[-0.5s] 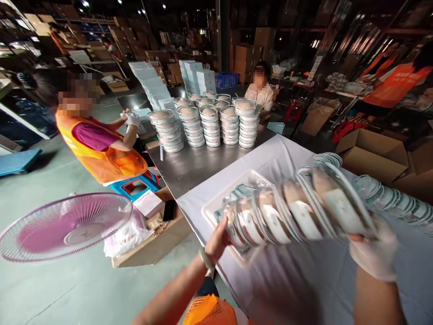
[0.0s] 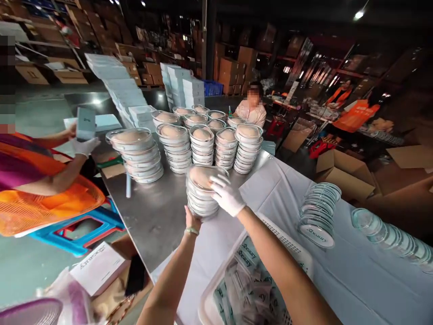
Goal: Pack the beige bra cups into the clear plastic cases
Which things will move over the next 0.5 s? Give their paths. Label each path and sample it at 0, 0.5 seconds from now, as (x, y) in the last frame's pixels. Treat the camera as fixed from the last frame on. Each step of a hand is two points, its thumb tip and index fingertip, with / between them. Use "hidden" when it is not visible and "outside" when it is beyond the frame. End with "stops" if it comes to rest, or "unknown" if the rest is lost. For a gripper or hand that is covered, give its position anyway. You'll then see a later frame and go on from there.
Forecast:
stack of cased bra cups: (204, 190) (197, 159)
right hand: (212, 193)/(208, 184) (274, 196)/(279, 185)

